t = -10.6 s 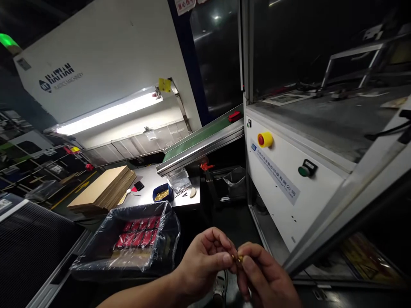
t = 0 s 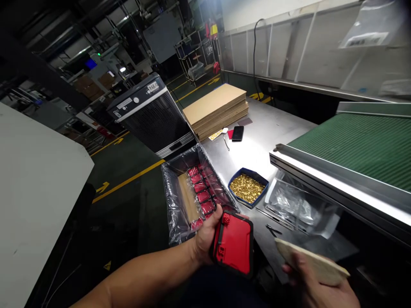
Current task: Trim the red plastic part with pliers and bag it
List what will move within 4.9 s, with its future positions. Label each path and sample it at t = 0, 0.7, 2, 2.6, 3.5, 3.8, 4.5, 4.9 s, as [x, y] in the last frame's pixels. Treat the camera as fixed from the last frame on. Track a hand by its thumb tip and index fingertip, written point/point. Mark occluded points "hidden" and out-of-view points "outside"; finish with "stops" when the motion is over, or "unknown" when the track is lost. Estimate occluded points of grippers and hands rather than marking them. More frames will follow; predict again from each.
red and black plastic housing: [234, 243] [245, 249] [229, 246] [225, 246] [235, 272] [238, 270] [234, 267] [211, 251]
flat beige wedge tool: [311, 263] [288, 262] [292, 243] stops
left hand: [222, 206]/[247, 220] [230, 212]/[258, 233] [216, 204]/[249, 221] [224, 276]/[242, 222] outside/[258, 241] outside/[251, 236] outside/[247, 238] [220, 303]/[224, 228]
right hand: [295, 254]/[303, 261] [261, 264]/[258, 253] [284, 237]/[298, 240] unknown

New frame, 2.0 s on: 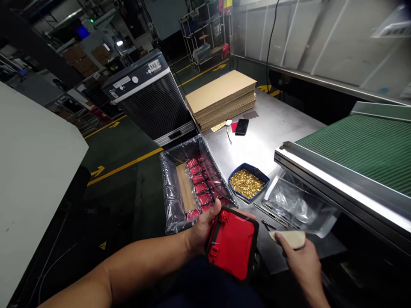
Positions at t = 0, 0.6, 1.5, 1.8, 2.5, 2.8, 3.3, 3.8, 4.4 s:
red and black plastic housing: [232, 244] [230, 245] [241, 273] [242, 269] [237, 265] [213, 247] [206, 243] [216, 249] [223, 260]
small metal cutting pliers: [268, 227] [268, 227] [268, 227] [268, 227] [268, 227] [264, 224] [265, 219] [268, 234] [260, 258]
left hand: [222, 200]/[254, 219] [232, 278]/[247, 220] outside/[267, 242] outside/[262, 238] outside/[257, 240] [223, 300]/[227, 224] [218, 281]/[221, 220] [228, 288]/[235, 227] [230, 290]/[245, 237]

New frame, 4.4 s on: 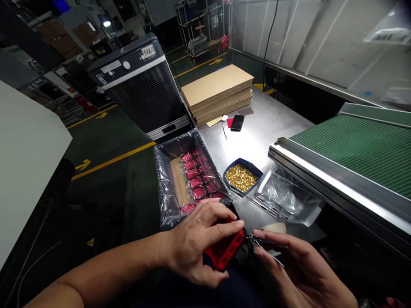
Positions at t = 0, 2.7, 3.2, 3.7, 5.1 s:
red and black plastic housing: [226, 248] [234, 259] [237, 258] [224, 242] [212, 257]
small metal cutting pliers: [260, 245] hidden [269, 255] hidden [252, 229]
left hand: [233, 276]/[248, 226] [237, 290]/[258, 234] [238, 287]/[260, 236] [238, 287]/[244, 220] [217, 215]/[235, 241]

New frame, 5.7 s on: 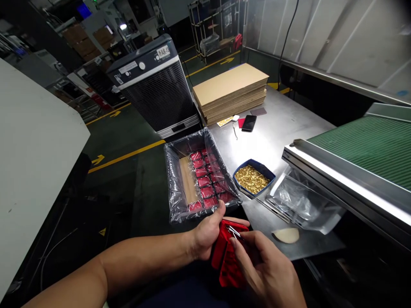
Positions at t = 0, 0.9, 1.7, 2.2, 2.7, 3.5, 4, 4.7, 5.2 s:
red and black plastic housing: [230, 255] [237, 260] [238, 260] [256, 248] [263, 255] [272, 248] [277, 258] [266, 244] [264, 254]
small metal cutting pliers: [235, 234] [242, 232] [253, 231] [299, 238] [290, 235] [321, 241] [342, 245] [318, 261] [330, 277]
left hand: [218, 201]/[247, 225] [222, 201]/[255, 227] [225, 201]/[258, 233] [229, 199]/[240, 210] [273, 269]/[267, 233] [262, 260]/[252, 232] [274, 267]/[252, 244] [273, 294]/[272, 218] [282, 305]/[289, 226]
right hand: [234, 243]/[236, 241] [248, 244]/[246, 232] [259, 244]/[258, 230] [306, 243]/[286, 242] [311, 233]/[282, 243] unknown

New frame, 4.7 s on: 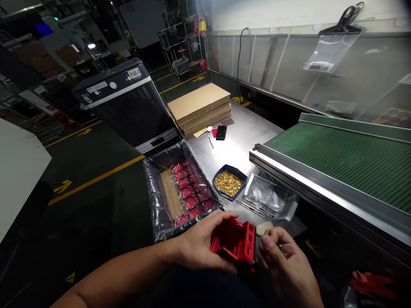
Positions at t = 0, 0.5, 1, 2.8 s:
red and black plastic housing: [234, 240] [235, 250] [214, 246] [207, 255]
small metal cutting pliers: [277, 246] [285, 257] [247, 224] [225, 203]
left hand: [241, 283]/[239, 216] [245, 290]/[248, 220] [216, 278]/[221, 223] [226, 230]/[228, 235]
right hand: [264, 236]/[269, 239] [256, 243]/[250, 235] [244, 222]/[246, 226] [256, 223]/[256, 229]

